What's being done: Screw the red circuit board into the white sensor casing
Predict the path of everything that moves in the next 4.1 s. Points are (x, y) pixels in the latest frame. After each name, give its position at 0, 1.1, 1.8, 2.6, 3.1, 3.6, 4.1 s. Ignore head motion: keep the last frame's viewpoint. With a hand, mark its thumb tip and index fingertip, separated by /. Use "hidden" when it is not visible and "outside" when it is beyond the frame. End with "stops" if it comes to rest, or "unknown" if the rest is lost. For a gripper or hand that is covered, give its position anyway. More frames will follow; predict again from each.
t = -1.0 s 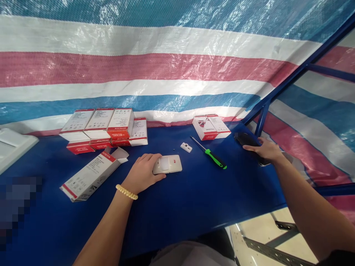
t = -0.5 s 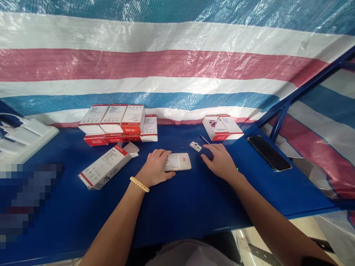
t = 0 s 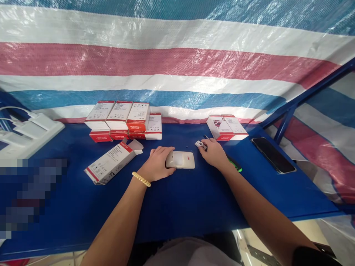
white sensor casing: (181, 160) (182, 163) (183, 163) (180, 159) (174, 155) stops
left hand: (174, 168)/(176, 150) (179, 160)/(177, 153) (174, 170)/(179, 156) (181, 164)/(180, 148) (177, 161)/(173, 144) stops
right hand: (200, 145)/(200, 141) (190, 156)/(188, 157) (189, 171)/(188, 160) (194, 159)/(191, 153) (194, 146)/(191, 143) (187, 146)/(186, 146) (187, 146)/(185, 147)

